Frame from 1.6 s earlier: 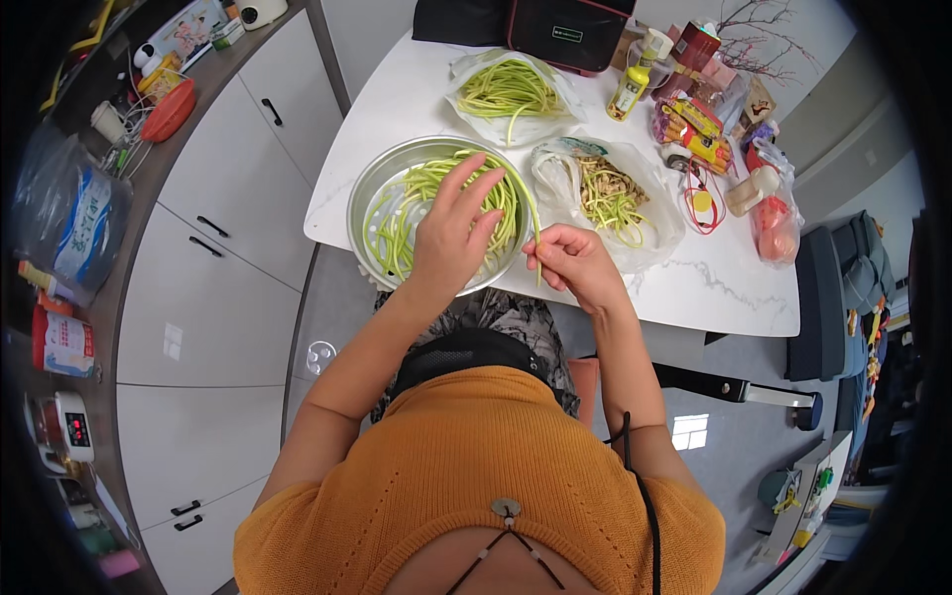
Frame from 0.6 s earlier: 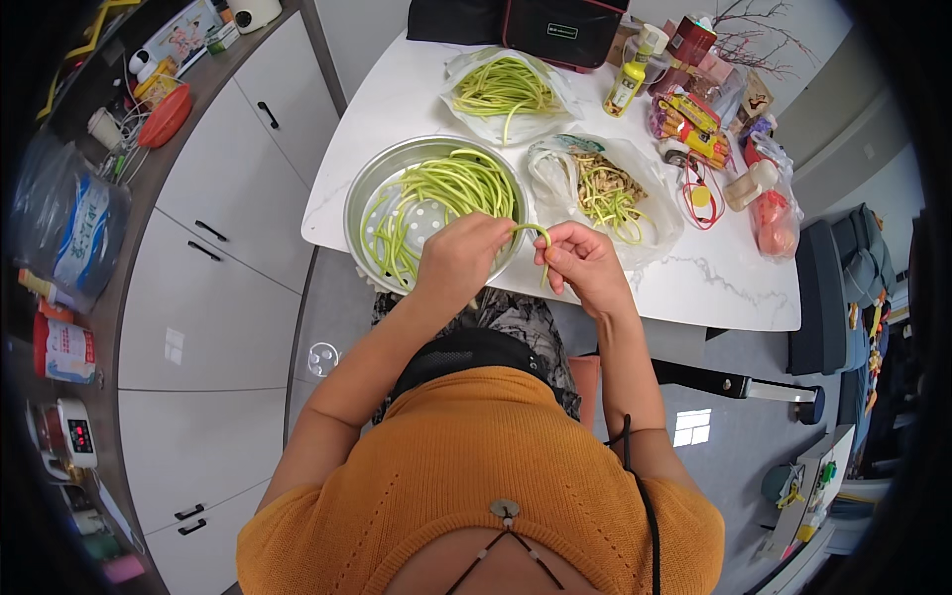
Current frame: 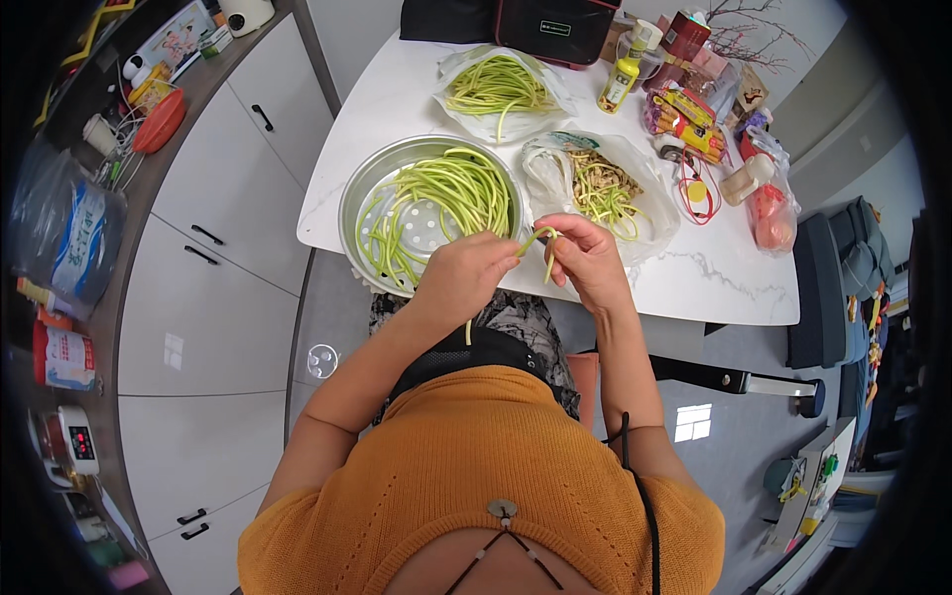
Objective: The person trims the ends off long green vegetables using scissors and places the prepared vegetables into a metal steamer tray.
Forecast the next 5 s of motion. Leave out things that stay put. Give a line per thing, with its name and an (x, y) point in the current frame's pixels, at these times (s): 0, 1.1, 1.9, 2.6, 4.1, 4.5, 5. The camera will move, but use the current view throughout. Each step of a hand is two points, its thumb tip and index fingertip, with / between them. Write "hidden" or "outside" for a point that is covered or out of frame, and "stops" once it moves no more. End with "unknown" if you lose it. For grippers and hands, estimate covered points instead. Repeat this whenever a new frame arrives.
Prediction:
long green vegetable stalk: (518, 251) (515, 246) (522, 260) (526, 247) (492, 221) (479, 213) (488, 219)
left hand: (513, 263)/(514, 251) (510, 252)/(511, 243) (523, 258)/(524, 251) (520, 261)/(522, 257) (489, 216)/(490, 211) (474, 206)/(475, 202) (484, 213)/(482, 215)
right hand: (553, 239)/(538, 225) (555, 239)/(533, 236) (545, 244)/(536, 236) (563, 229)/(553, 215) (551, 238)/(535, 229) (530, 248)/(529, 235) (541, 241)/(544, 233)

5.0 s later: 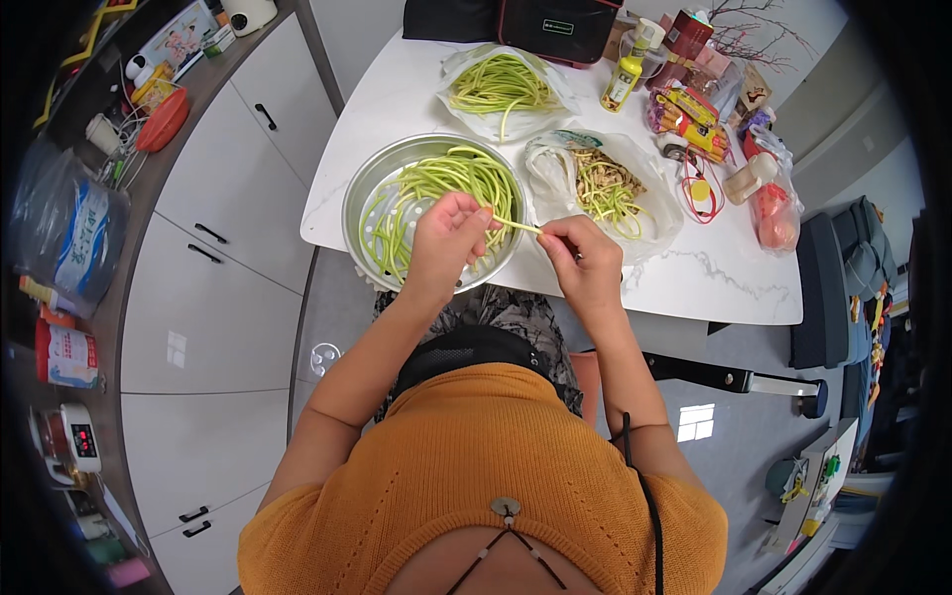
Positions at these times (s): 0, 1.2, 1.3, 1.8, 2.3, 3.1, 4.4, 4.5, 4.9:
black scissors: (576, 261) (576, 261) (576, 261) (576, 261) (584, 263) (618, 251) (596, 248) (581, 255) (570, 246)
long green vegetable stalk: (491, 217) (442, 217) (449, 211) (501, 194) (522, 188) (543, 158) (541, 201) (507, 217) (399, 231)
left hand: (488, 212)/(485, 213) (487, 213)/(495, 216) (487, 216)/(494, 216) (483, 215)/(482, 214) (499, 210)/(496, 209) (534, 177)/(529, 176) (540, 209)/(534, 206) (507, 224)/(504, 219) (403, 231)/(405, 224)
right hand: (544, 239)/(547, 231) (599, 206)/(603, 193) (616, 197)/(621, 179) (591, 258)/(595, 252) (598, 288)/(600, 260) (609, 279)/(598, 253) (597, 275)/(598, 247) (589, 282)/(590, 252) (586, 270)/(590, 246)

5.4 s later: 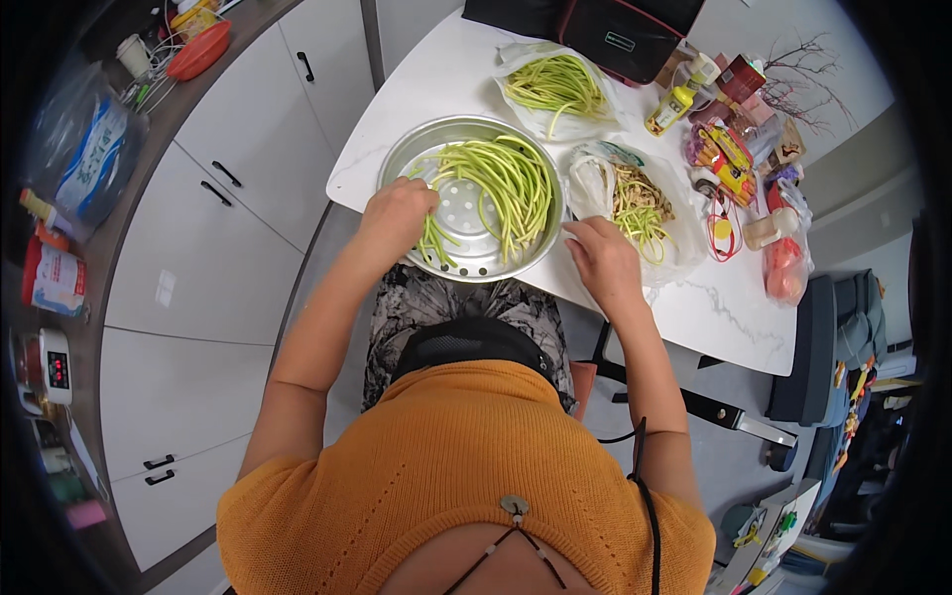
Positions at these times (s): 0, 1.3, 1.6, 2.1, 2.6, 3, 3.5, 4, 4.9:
long green vegetable stalk: hidden (534, 162) (557, 145) (600, 168) (585, 199) (556, 217) (552, 233) (558, 263) (561, 256)
left hand: (420, 207)/(429, 209) (424, 191)/(429, 184) (425, 190)/(430, 183) (467, 206)/(473, 200) (524, 208)/(526, 189) (529, 213)/(542, 196) (530, 245)/(539, 230) (549, 271)/(553, 258) (551, 265)/(555, 252)
right hand: (573, 244)/(571, 229) (527, 194)/(523, 161) (552, 163)/(550, 143) (589, 177)/(582, 174) (590, 223)/(583, 217) (581, 255)/(572, 245) (610, 279)/(594, 225) (607, 251)/(597, 236) (592, 265)/(577, 240)

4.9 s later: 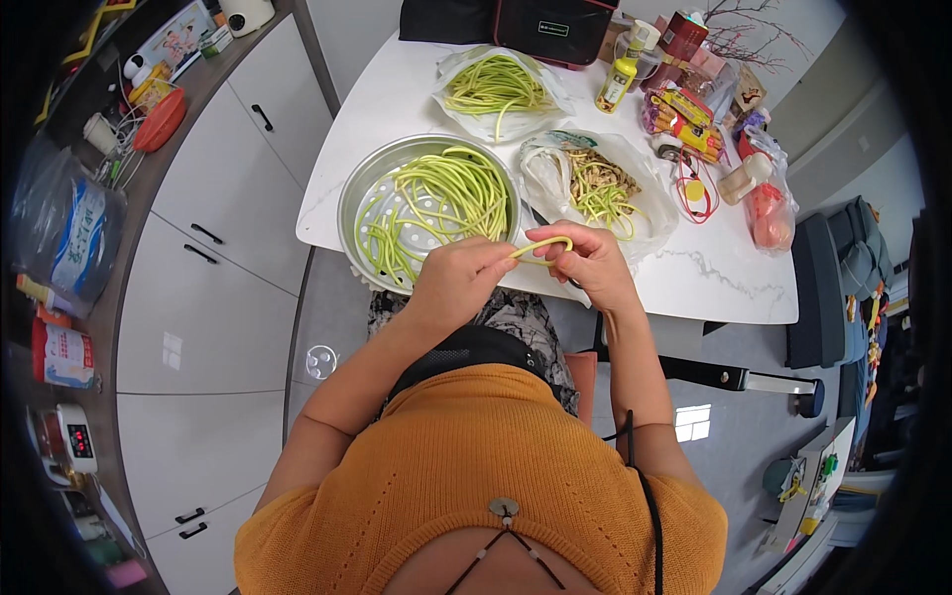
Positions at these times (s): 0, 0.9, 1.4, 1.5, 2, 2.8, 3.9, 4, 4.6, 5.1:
long green vegetable stalk: (518, 253) (509, 250) (491, 255) (471, 235) (428, 200) (458, 212) (525, 247) (520, 248) (396, 218) hidden
left hand: (510, 264)/(513, 251) (505, 260)/(512, 254) (491, 234)/(499, 239) (466, 213)/(477, 217) (415, 190)/(429, 189) (443, 201)/(457, 197) (506, 254)/(512, 247) (502, 251)/(507, 244) (388, 210)/(393, 206) (383, 229)/(373, 200)
right hand: (549, 256)/(532, 234) (550, 234)/(551, 225) (538, 245)/(541, 238) (537, 249)/(539, 242) (619, 202)/(623, 192) (530, 245)/(530, 236) (557, 219)/(548, 218) (547, 226)/(541, 223) (611, 204)/(614, 188) (513, 215)/(502, 203)

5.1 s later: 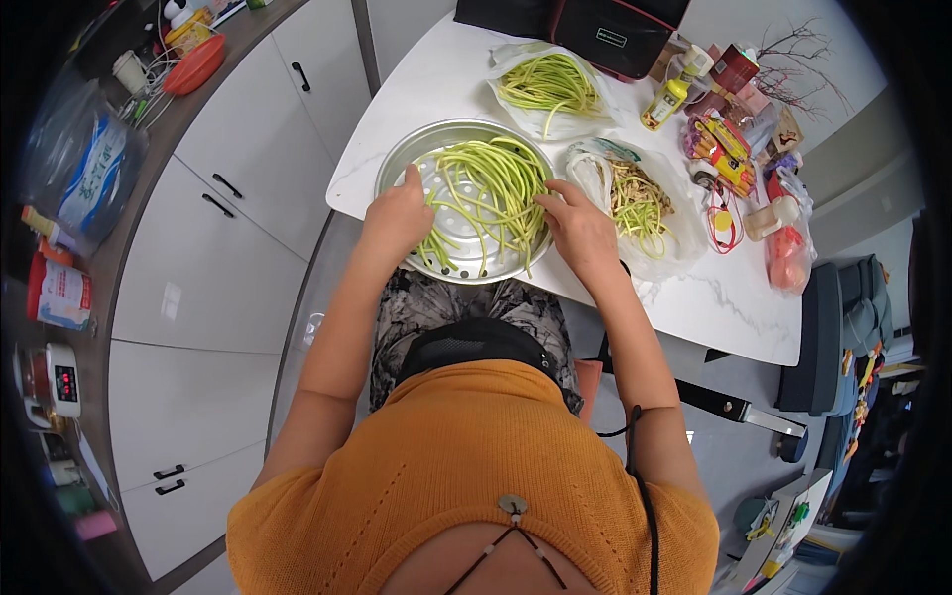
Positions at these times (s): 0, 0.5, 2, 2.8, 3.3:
long green vegetable stalk: hidden (496, 202) (539, 247) (544, 258) (536, 204)
left hand: (418, 207)/(411, 177) (428, 204)/(432, 191) (542, 259)/(527, 260) (546, 249)/(551, 248) (534, 226)/(533, 228)
right hand: (552, 215)/(543, 201) (547, 207)/(547, 199) (576, 248)/(567, 226) (598, 219)/(588, 210) (554, 251)/(549, 243)

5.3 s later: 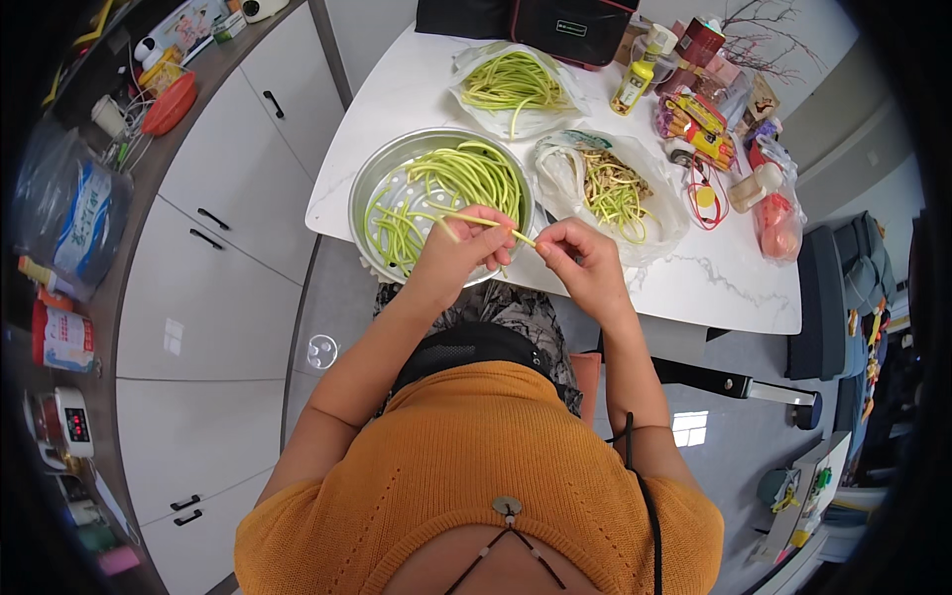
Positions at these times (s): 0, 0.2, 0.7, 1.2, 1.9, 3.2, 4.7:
long green vegetable stalk: (476, 220) (491, 213) (497, 212) (513, 219) (521, 244) (518, 238) (524, 237)
left hand: (504, 229)/(508, 227) (504, 228)/(513, 236) (512, 227)/(520, 226) (518, 244)/(523, 234) (516, 256)/(530, 254) (515, 245)/(519, 243) (518, 242)/(525, 227)
right hand: (540, 249)/(541, 244) (538, 256)/(541, 251) (533, 266)/(536, 261) (544, 256)/(548, 251) (565, 236)/(569, 227) (540, 248)/(541, 241) (542, 257)/(545, 245)

